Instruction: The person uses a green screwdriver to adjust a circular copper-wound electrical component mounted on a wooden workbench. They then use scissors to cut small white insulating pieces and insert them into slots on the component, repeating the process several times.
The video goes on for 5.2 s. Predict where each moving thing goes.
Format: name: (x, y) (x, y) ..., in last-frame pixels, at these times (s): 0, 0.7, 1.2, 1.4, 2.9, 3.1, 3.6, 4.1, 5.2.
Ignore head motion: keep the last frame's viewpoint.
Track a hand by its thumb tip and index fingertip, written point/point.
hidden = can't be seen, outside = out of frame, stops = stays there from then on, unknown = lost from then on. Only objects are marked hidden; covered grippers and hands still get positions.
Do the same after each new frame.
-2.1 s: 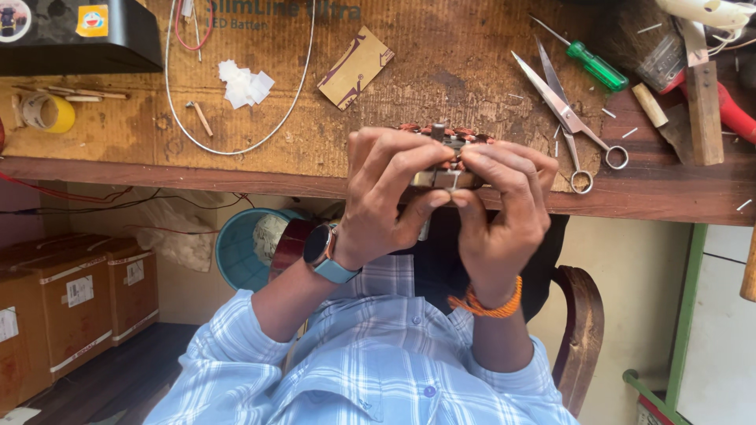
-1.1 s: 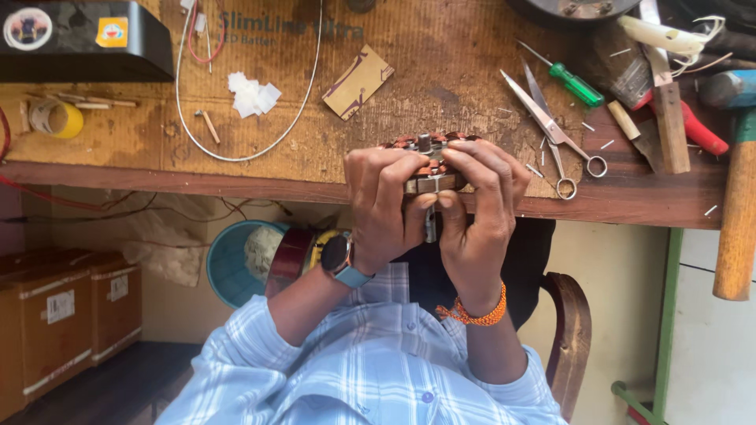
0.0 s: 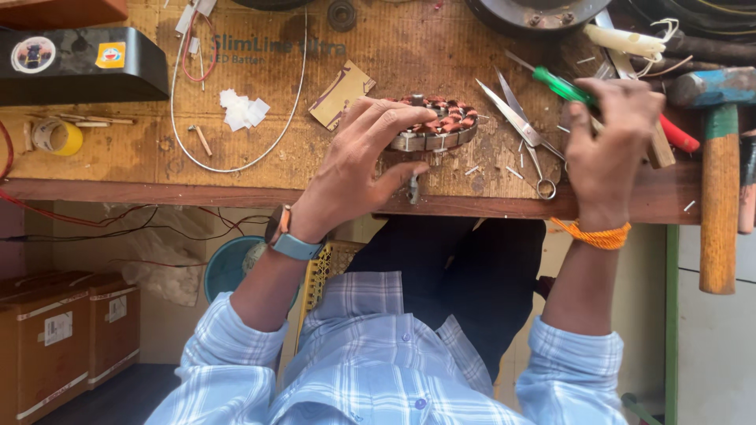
copper-wound fan stator with shaft: (425, 126) (426, 128) (434, 127) (442, 128) (450, 127) (453, 129) (449, 126) stops
green-handled screwdriver: (553, 81) (576, 135) (542, 147) (548, 139) (559, 170) (557, 186) (542, 178) (499, 214) (499, 204)
left hand: (422, 167)/(424, 117) (427, 175)/(428, 125) (434, 170)/(444, 121) (446, 167)/(460, 119) (456, 171)/(481, 115) (453, 176)/(480, 120) (457, 167)/(473, 123) stops
right hand: (572, 102)/(584, 88) (573, 141)/(656, 114) (529, 146)/(676, 105) (531, 142)/(675, 105) (512, 157)/(556, 136) (519, 181)/(562, 159) (500, 168)/(536, 150) (469, 186)/(484, 183) (464, 181)/(479, 168)

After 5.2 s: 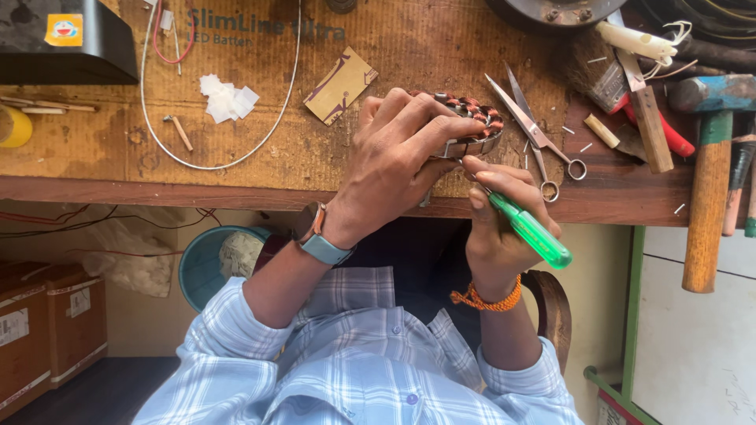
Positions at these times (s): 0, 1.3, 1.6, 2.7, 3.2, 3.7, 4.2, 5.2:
copper-wound fan stator with shaft: (451, 126) (444, 126) (463, 134) (474, 151) (465, 151) (481, 149) (473, 153) (453, 132)
green-handled screwdriver: (513, 214) (549, 198) (546, 205) (598, 209) (577, 228) (561, 236) (535, 251) (555, 189)
left hand: (461, 161)/(478, 123) (425, 144)/(450, 115) (443, 160)/(472, 127) (472, 191)/(466, 143) (453, 199)/(459, 143) (487, 197)/(507, 153) (466, 178)/(491, 149) (431, 150)/(469, 118)
right hand: (471, 184)/(486, 170) (517, 193)/(526, 171) (510, 196)/(522, 180) (579, 209)/(574, 186) (551, 228)/(556, 205) (514, 214)/(530, 202) (497, 224)/(511, 217) (515, 178)/(543, 166)

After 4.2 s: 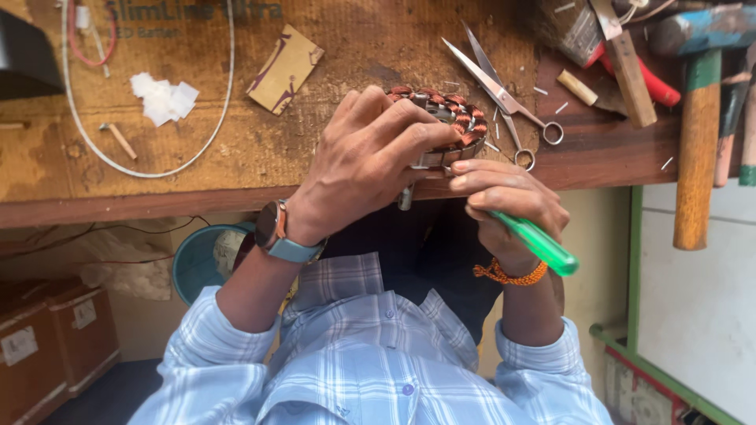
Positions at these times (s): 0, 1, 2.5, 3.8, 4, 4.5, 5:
copper-wound fan stator with shaft: (435, 129) (412, 109) (401, 112) (421, 111) stops
green-handled screwdriver: (515, 224) (531, 158) (541, 93) stops
steel scissors: (506, 103) (506, 103) (506, 103) (505, 86) (508, 89) (526, 148) (547, 227)
small white insulating piece: hidden hidden hidden hidden (184, 82) (132, 72) (409, 210)
left hand: (434, 155)/(455, 122) (396, 129)/(428, 90) (406, 156)/(419, 93) (190, 77)/(167, 52) (208, 83)/(183, 60) (127, 64)/(113, 59) (395, 208)/(401, 199)
right hand: (468, 203)/(483, 193) (484, 150)/(513, 134) (433, 160)/(434, 83) (531, 133)/(539, 119) (532, 138)/(545, 130) (531, 208)/(554, 164) (474, 256)/(480, 218)

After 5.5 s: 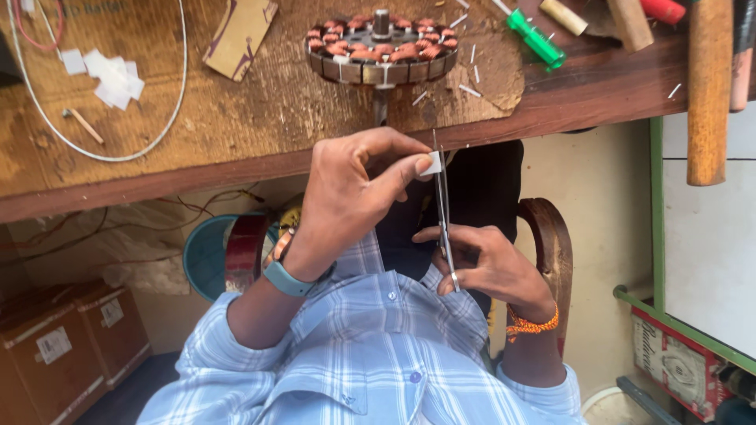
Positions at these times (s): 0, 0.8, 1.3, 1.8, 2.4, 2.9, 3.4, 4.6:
steel scissors: (444, 224) (444, 230) (475, 208) (433, 222) (436, 232) (548, 170) (526, 68) (499, 43)
small white insulating piece: (431, 163) (412, 164) (407, 152) (415, 160) (413, 183) (389, 136) (386, 164) (412, 188)
left hand: (424, 160)/(426, 151) (406, 157)/(410, 157) (400, 154)/(395, 150) (404, 160)/(410, 152) (407, 175)/(410, 175) (385, 136)/(385, 134) (371, 166)/(371, 161) (404, 189)/(405, 184)
right hand: (436, 296)/(418, 240) (442, 285)/(429, 255) (447, 280)/(432, 226) (421, 292)/(409, 232) (430, 298)/(417, 260) (528, 215)/(517, 176) (547, 116)/(542, 72) (411, 187)/(423, 180)

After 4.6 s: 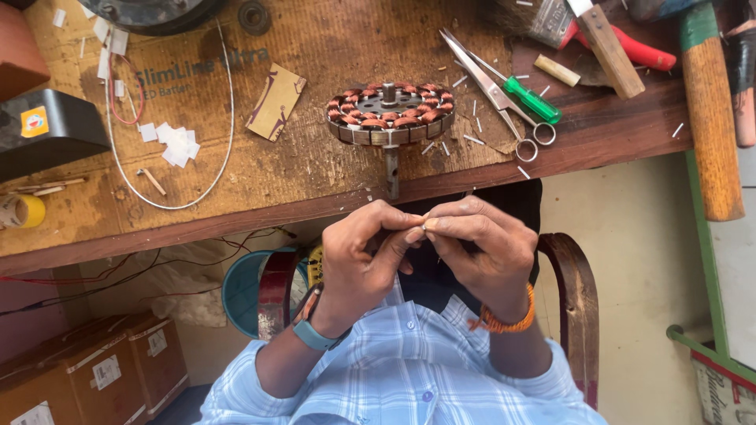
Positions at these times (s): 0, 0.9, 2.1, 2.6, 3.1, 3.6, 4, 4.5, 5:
copper-wound fan stator with shaft: (390, 116) (390, 116) (390, 116) (390, 116) (390, 116) (390, 116) (390, 116) (408, 109) (400, 129)
small white insulating piece: (424, 227) hidden (410, 226) (406, 217) (396, 215) (409, 243) (411, 242) (501, 191) (435, 133)
left hand: (418, 228)/(418, 223) (423, 217)/(422, 203) (402, 232)/(402, 225) (397, 219)/(391, 215) (385, 221)/(381, 211) (402, 251)/(406, 229) (404, 244)/(398, 239) (411, 130)/(439, 63) (415, 143)/(414, 59)
right hand: (423, 226)/(433, 219) (440, 210)/(448, 190) (406, 219)/(420, 218) (410, 216)/(418, 202) (393, 214)/(406, 203) (425, 235)/(425, 232) (421, 233)/(417, 234) (505, 201)/(504, 187) (437, 126)/(445, 124)

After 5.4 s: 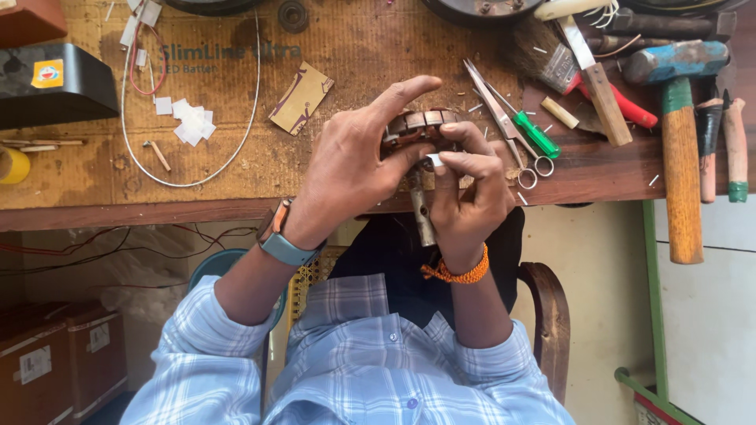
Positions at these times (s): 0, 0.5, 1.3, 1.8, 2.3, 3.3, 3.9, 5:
copper-wound fan stator with shaft: (419, 132) (422, 139) (438, 144) (440, 145) (435, 147) (448, 154) (461, 149) (423, 195)
small white insulating piece: (433, 159) (440, 178) (461, 153) (459, 148) (459, 151) (462, 165) (469, 156) (427, 219)
left hand: (427, 148)/(437, 79) (428, 155)/(446, 112) (446, 162)/(460, 122) (447, 161)/(460, 123) (446, 157)/(451, 122) (446, 174)/(458, 137) (446, 168)/(453, 137) (434, 223)/(415, 173)
right hand: (434, 155)/(449, 155) (440, 181)/(456, 174) (474, 151)/(476, 150) (469, 150)/(474, 145) (469, 147)/(477, 138) (486, 164)/(474, 159) (478, 152)/(470, 149) (421, 222)/(447, 179)

